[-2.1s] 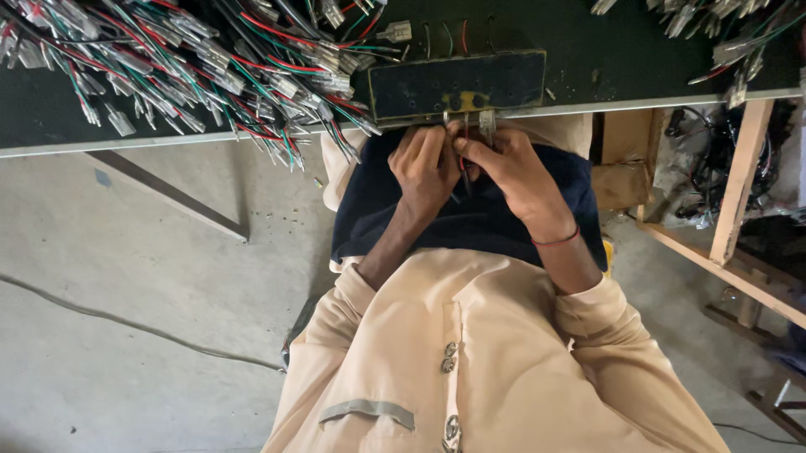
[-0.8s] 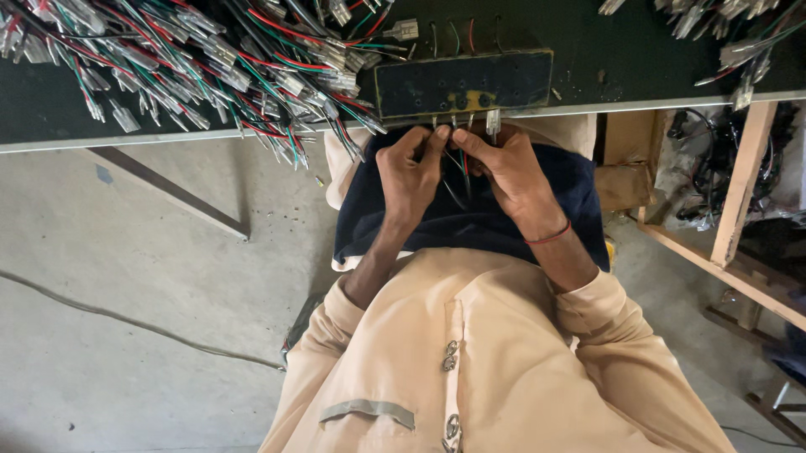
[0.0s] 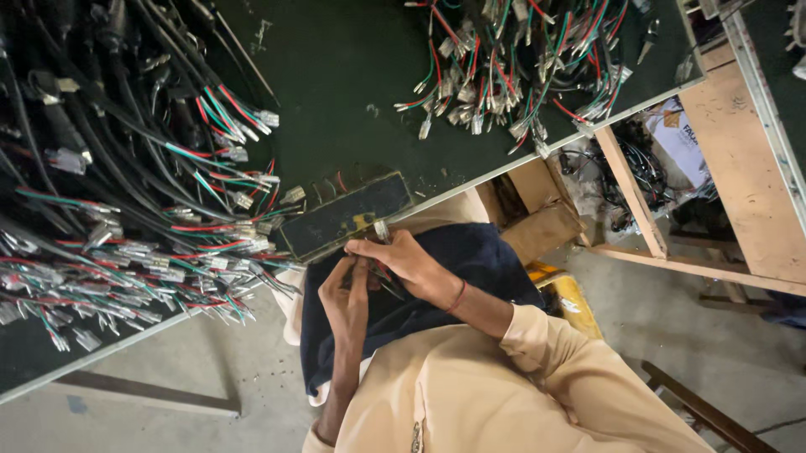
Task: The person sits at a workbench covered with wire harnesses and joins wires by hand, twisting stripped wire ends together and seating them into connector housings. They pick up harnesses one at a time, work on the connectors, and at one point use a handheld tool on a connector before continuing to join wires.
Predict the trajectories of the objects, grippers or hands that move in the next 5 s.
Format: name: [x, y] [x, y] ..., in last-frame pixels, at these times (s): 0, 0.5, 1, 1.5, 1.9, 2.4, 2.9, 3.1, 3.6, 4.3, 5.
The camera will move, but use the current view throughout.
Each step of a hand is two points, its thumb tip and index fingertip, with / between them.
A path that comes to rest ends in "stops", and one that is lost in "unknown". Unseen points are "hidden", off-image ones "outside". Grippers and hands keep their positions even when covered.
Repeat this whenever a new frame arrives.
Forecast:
left hand: [361, 260]/[369, 263] [366, 257]/[373, 257] [364, 255]/[374, 256] [363, 256]/[368, 255] [362, 255]/[368, 256] [361, 256]/[367, 257] [358, 250]/[366, 254] [358, 248]/[366, 251] [357, 249]/[363, 252] [378, 253]/[383, 263] [373, 246]/[384, 250]
right hand: [356, 244]/[353, 250] [361, 244]/[361, 251] [378, 237]/[369, 240] [375, 250]/[372, 244] [376, 249]/[372, 240] [374, 252]/[369, 243] [377, 245]/[375, 245] [379, 245]/[376, 244] [375, 248]/[368, 237] [375, 235]/[377, 243] [386, 272]/[370, 258]

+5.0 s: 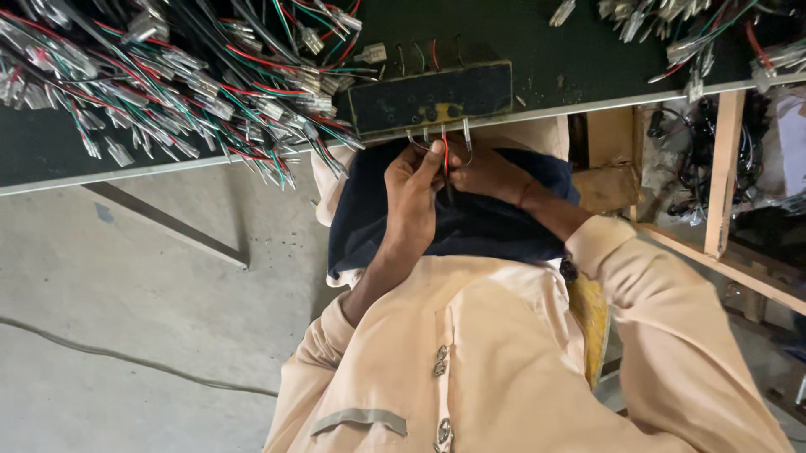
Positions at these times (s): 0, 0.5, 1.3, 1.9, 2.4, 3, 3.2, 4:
black wire harness with key switch: [450, 186] [493, 188] [468, 188] [466, 188] [467, 195] [463, 200] [465, 198] [469, 145]
black-headed keys on a ring: hidden hidden [607, 183] [592, 194] [773, 179] [670, 163] [633, 160] hidden
left hand: [435, 144]/[444, 152] [416, 159]/[433, 160] [576, 184]/[568, 178] [571, 197]/[565, 188] [599, 189]/[573, 185] [577, 194]/[585, 172] [577, 188]/[579, 166] [464, 182]/[488, 147]
right hand: [435, 178]/[423, 157] [560, 178]/[563, 160] [605, 199]/[604, 195] [589, 201]/[592, 211] [783, 174]/[783, 161] [643, 178]/[633, 163] [615, 169]/[605, 156] [446, 258]/[439, 251]

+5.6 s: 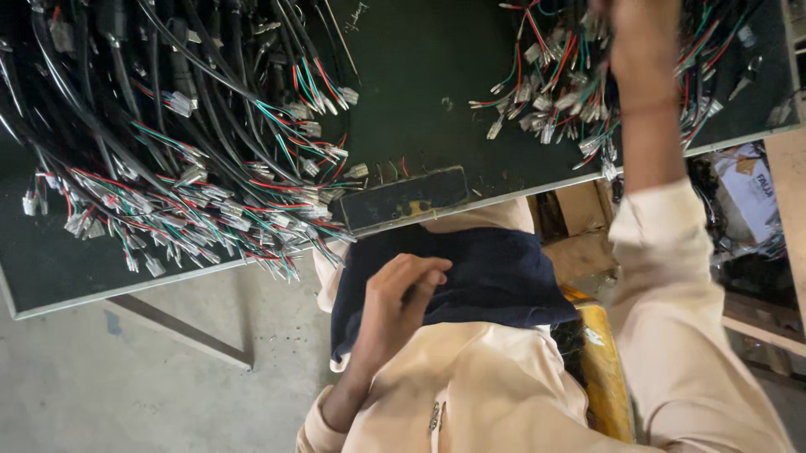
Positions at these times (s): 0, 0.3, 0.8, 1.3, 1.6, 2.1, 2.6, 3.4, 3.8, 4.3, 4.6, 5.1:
black wire harness with key switch: hidden [478, 223] [426, 295] [420, 301] [448, 290] [446, 286] [438, 296] [438, 296] stops
left hand: [433, 268]/[439, 254] [444, 253]/[468, 234] [487, 303]/[487, 282] [462, 262]/[473, 267] [460, 260]/[466, 267] [440, 255]/[445, 256] [423, 248]/[425, 249] [426, 244]/[428, 244] [430, 235]/[428, 242] [432, 236]/[424, 239] [433, 233]/[428, 235] [423, 234]/[423, 236]

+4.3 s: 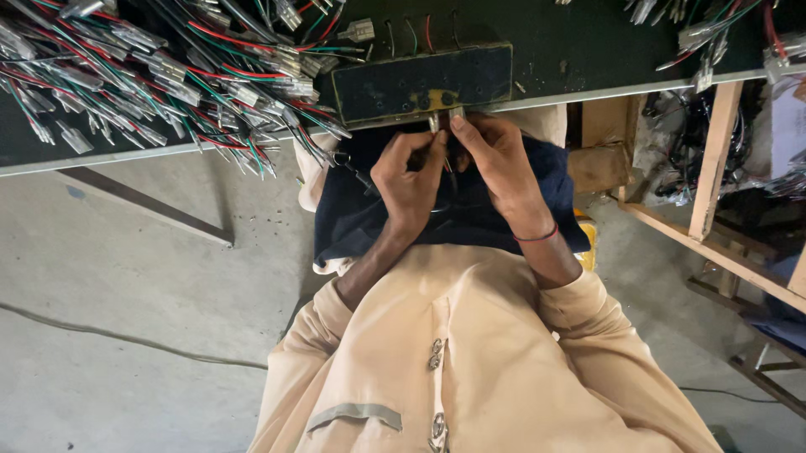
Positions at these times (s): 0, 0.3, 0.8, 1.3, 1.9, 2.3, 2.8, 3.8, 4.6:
left hand: [441, 135]/[431, 138] [443, 132]/[436, 134] [430, 132]/[430, 134] [424, 141]/[427, 140] [424, 136]/[417, 139] [420, 134]/[413, 139] [425, 135]/[416, 139] [424, 133]/[414, 134] [405, 138]/[403, 141]
right hand: [457, 122]/[447, 138] [456, 122]/[444, 138] [456, 120]/[440, 138] [445, 130]/[440, 137] [443, 129]/[434, 127] [444, 129]/[435, 127] [442, 130]/[433, 130] [436, 139]/[432, 145] [421, 132]/[419, 146]

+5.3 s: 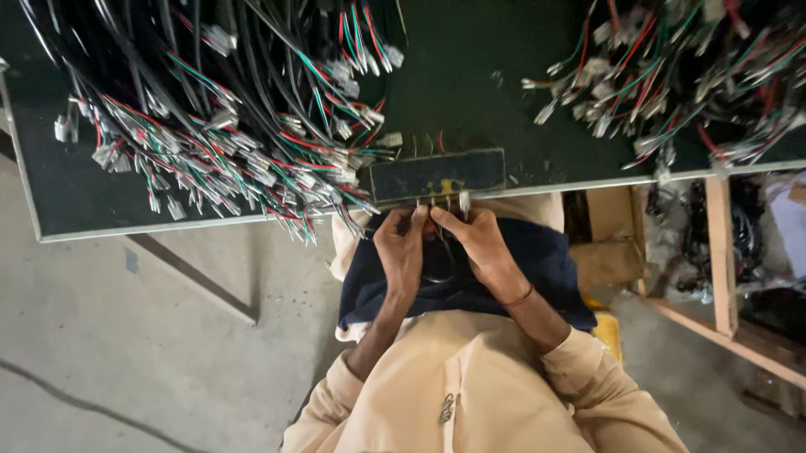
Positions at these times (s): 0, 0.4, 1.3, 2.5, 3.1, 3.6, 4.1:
left hand: [419, 208]/[423, 218] [428, 224]/[429, 230] [440, 241]/[456, 249] [440, 217]/[449, 236] [442, 207]/[454, 225] [447, 228]/[446, 230] [441, 224]/[443, 228]
right hand: [435, 212]/[432, 215] [450, 208]/[446, 223] [459, 211]/[451, 214] [465, 202]/[455, 217] [460, 214]/[451, 220] [453, 211]/[447, 213] [455, 208]/[448, 210]

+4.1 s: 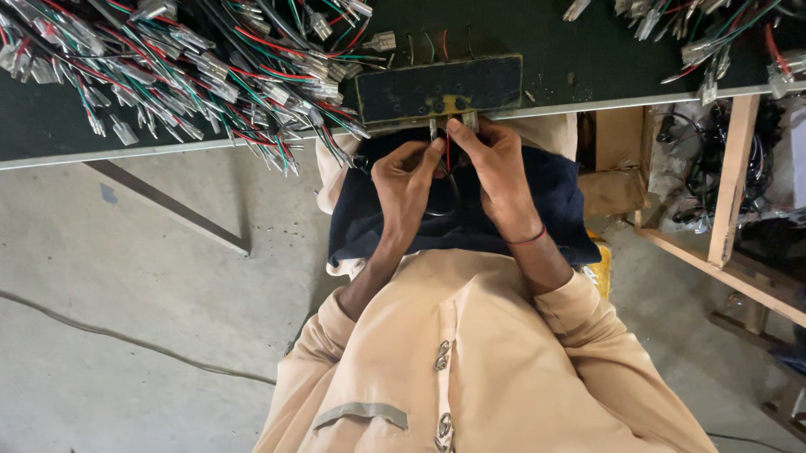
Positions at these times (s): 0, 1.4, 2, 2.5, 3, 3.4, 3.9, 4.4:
black wire harness with key switch: [448, 210] [446, 205] [446, 205] [446, 206] [441, 211] [436, 211] [417, 216] [433, 235]
left hand: [438, 144]/[440, 150] [426, 136]/[426, 146] [425, 139]/[428, 147] [424, 135]/[427, 147] [421, 128]/[422, 142] [387, 164]/[367, 179] [353, 206]/[351, 205] [344, 195]/[361, 195]
right hand: [455, 125]/[447, 129] [448, 134]/[442, 129] [450, 131]/[445, 127] [450, 130]/[444, 124] [445, 166]/[435, 161] [425, 153]/[426, 157] [432, 142]/[433, 150] [434, 139]/[437, 145]

